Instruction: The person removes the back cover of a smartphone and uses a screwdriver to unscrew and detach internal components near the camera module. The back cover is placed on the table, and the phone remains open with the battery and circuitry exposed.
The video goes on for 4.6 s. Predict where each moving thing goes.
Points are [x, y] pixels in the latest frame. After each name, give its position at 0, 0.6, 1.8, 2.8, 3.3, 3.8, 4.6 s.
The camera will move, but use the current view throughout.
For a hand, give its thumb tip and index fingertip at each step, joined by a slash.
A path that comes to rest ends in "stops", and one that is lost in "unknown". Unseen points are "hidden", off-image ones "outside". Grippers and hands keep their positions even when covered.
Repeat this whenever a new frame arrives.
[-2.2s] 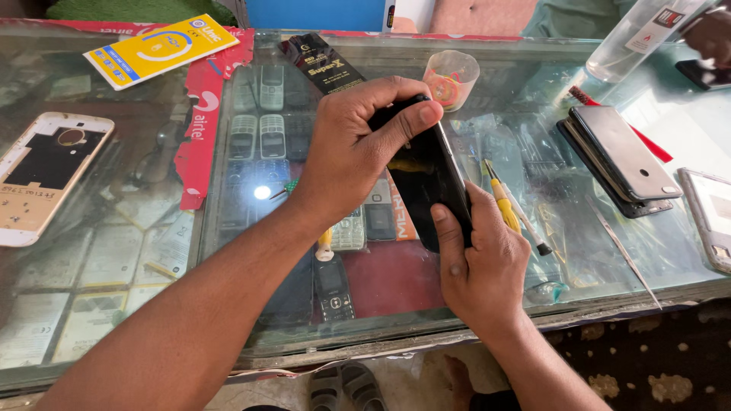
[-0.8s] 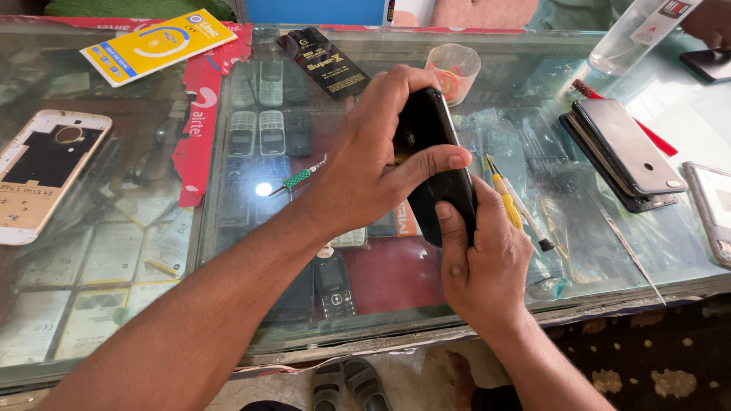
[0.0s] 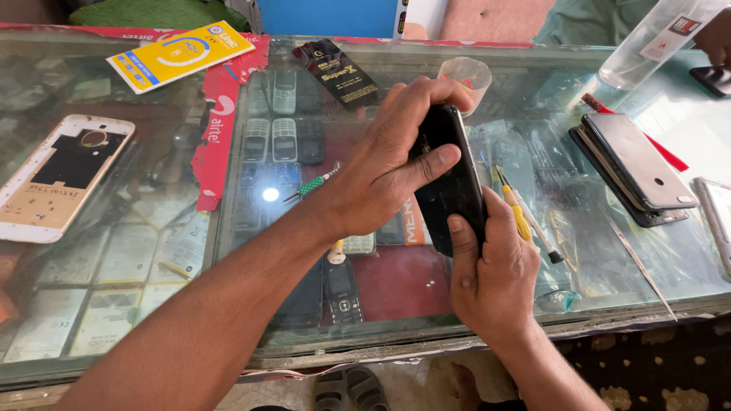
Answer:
black smartphone: [453, 185] [450, 148] [487, 211] [475, 243] [477, 251] [487, 235] [477, 228]
black phone back cover: [445, 188] [441, 155] [483, 218] [475, 243] [477, 251] [487, 235] [477, 228]
left hand: [460, 155]/[459, 114] [417, 92]/[412, 69] [445, 212]/[440, 188] [456, 174]/[469, 149] [459, 177]/[472, 161] [461, 172]/[455, 148] [468, 174]/[475, 131]
right hand: [458, 218]/[479, 188] [478, 208]/[492, 195] [521, 219]/[536, 222] [466, 226]/[460, 178] [463, 242]/[468, 199] [469, 219]/[481, 182] [479, 224]/[453, 183]

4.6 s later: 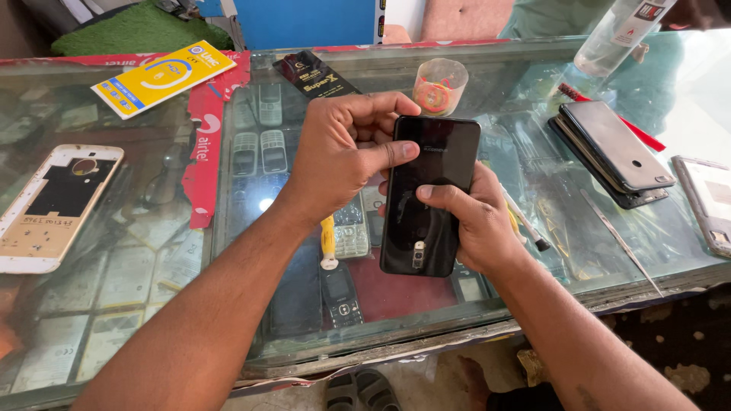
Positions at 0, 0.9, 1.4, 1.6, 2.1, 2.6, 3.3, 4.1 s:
black smartphone: [428, 195] [463, 177] [474, 184] [482, 186] [480, 188] [478, 186] [475, 183] [467, 175]
black phone back cover: [428, 195] [452, 182] [455, 178] [463, 183] [463, 183] [461, 178] [459, 176] [452, 171]
left hand: [416, 151]/[417, 113] [433, 162]/[425, 135] [461, 184]/[439, 149] [472, 201]/[445, 148] [483, 205]/[445, 152] [482, 205]/[441, 147] [478, 204]/[436, 151] [471, 190]/[432, 145]
right hand: [428, 192]/[407, 160] [439, 191]/[442, 167] [450, 193]/[466, 162] [451, 189]/[467, 161] [453, 188]/[474, 155] [457, 191]/[467, 154] [455, 191]/[471, 149] [449, 182]/[468, 139]

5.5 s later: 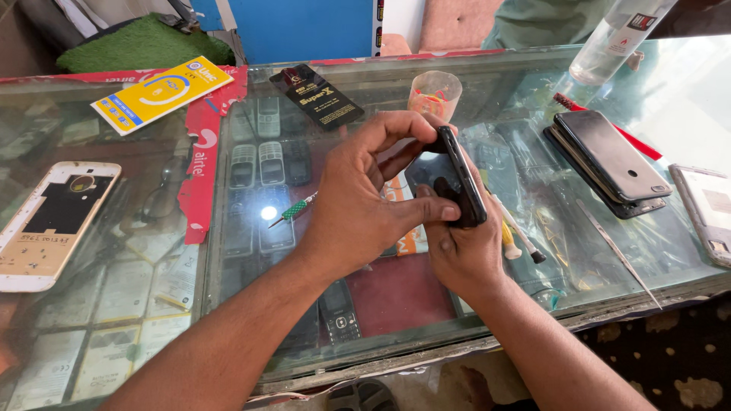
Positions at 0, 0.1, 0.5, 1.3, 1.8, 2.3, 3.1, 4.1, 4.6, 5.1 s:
black smartphone: [455, 178] [453, 178] [449, 186] [448, 194] [471, 195] [477, 232] [438, 250] [387, 246] [389, 227] [389, 227]
black phone back cover: [440, 179] [438, 179] [433, 186] [430, 194] [401, 178] [344, 150] [326, 113] [302, 100] [194, 196] [216, 247]
left hand: [454, 216]/[434, 138] [453, 214]/[429, 138] [453, 220]/[412, 151] [439, 203]/[396, 147] [400, 139]/[375, 110] [317, 102]/[304, 76] [286, 111]/[266, 108] [278, 107]/[275, 89] [163, 224]/[136, 206] [258, 289]/[245, 277]
right hand: [428, 199]/[448, 141] [430, 196]/[448, 143] [434, 207]/[445, 146] [420, 208]/[436, 165] [423, 206]/[444, 165] [471, 212]/[493, 186] [480, 280]/[511, 242] [391, 340]/[397, 295] [415, 314]/[414, 273] [407, 307]/[406, 270]

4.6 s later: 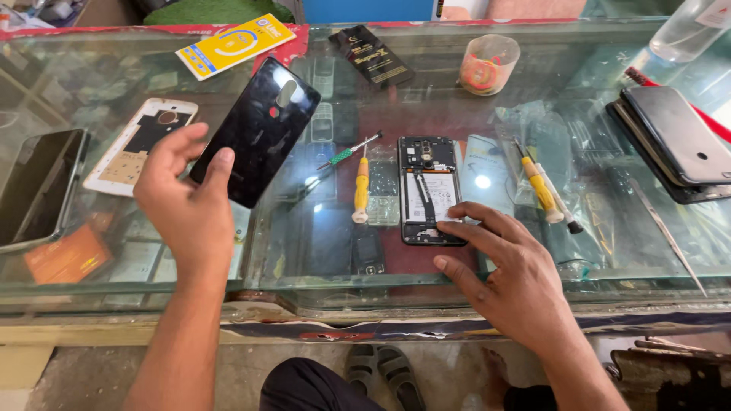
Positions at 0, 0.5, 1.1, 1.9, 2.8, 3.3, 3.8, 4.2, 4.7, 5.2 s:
black phone back cover: [256, 131] [271, 177] [280, 183] [280, 170] stops
green-handled screwdriver: [345, 153] [345, 153] [345, 153] hidden [329, 158] [323, 128] [441, 192] [446, 203] stops
yellow screwdriver with white cap: [362, 184] [362, 184] [362, 184] [333, 159] [328, 133] stops
left hand: [229, 153]/[210, 134] [301, 221]/[292, 209] [304, 206]/[290, 194] [350, 158]/[345, 143] [327, 135]/[331, 113] [320, 85]/[324, 84] [413, 163]/[417, 150] [418, 173]/[420, 156] [427, 178]/[427, 164] [427, 178]/[427, 166]
right hand: [441, 263]/[445, 226] [433, 257]/[438, 224] [450, 241]/[442, 219] [442, 232]/[437, 209] [445, 235]/[439, 214] [444, 235]/[443, 209] [462, 224]/[449, 200] [453, 234]/[449, 226] [467, 217]/[459, 241] [467, 214]/[468, 254]

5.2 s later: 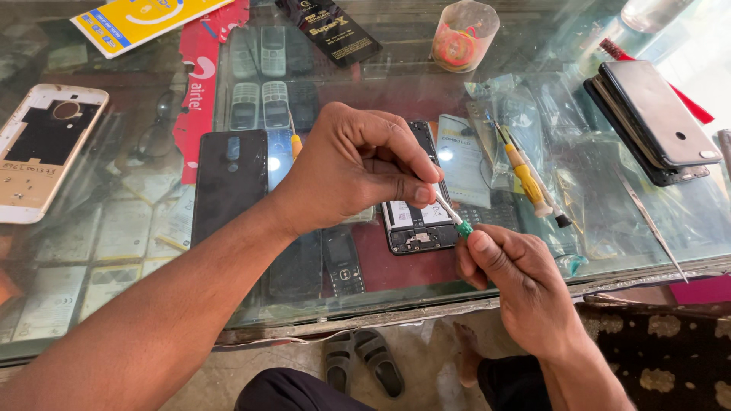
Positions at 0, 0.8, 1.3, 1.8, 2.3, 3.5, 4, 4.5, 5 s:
green-handled screwdriver: [463, 226] [461, 228] [462, 228] [502, 199] [535, 142] [434, 87] [431, 92] stops
left hand: [430, 191]/[429, 177] [435, 198]/[436, 188] [444, 201]/[443, 185] [406, 139]/[400, 120] [384, 177]/[384, 132] [367, 151]/[388, 139] [372, 151]/[386, 140] [372, 165]/[382, 142] [376, 165]/[383, 143]
right hand: [475, 230]/[473, 273] [473, 232]/[475, 276] [475, 233]/[471, 275] [503, 215]/[473, 224] [511, 150]/[570, 98] [422, 110]/[427, 50] [422, 117]/[428, 56] [422, 121]/[426, 58] [418, 111]/[416, 58]

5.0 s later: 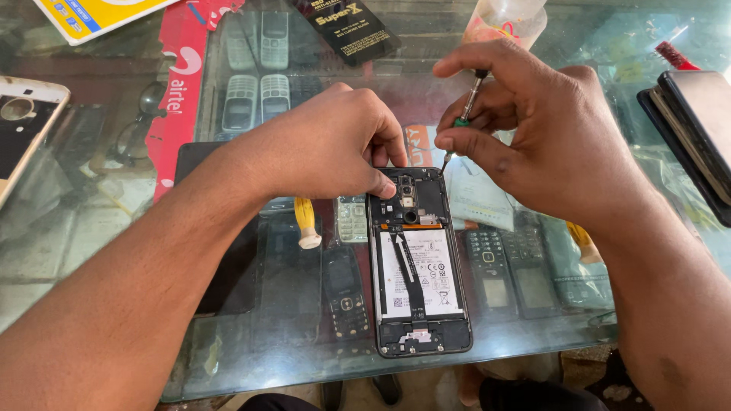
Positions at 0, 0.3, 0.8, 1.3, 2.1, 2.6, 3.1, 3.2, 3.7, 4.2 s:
green-handled screwdriver: [463, 120] [463, 128] [484, 127] [468, 146] [476, 138] [473, 139] [448, 173] [447, 170] [450, 171] hidden
left hand: [387, 196]/[397, 169] [386, 202]/[414, 168] [400, 209]/[417, 167] [402, 212]/[423, 169] [399, 211]/[419, 167] [399, 215]/[417, 172] [398, 219]/[419, 176] [397, 216]/[417, 174] stops
right hand: [445, 138]/[448, 72] [448, 148]/[453, 94] [453, 149]/[477, 104] [456, 170]/[450, 113] [460, 158]/[461, 100] [452, 154]/[455, 77] [454, 157]/[469, 137] [447, 152]/[463, 132] [468, 148]/[470, 151] [473, 163]/[495, 160]

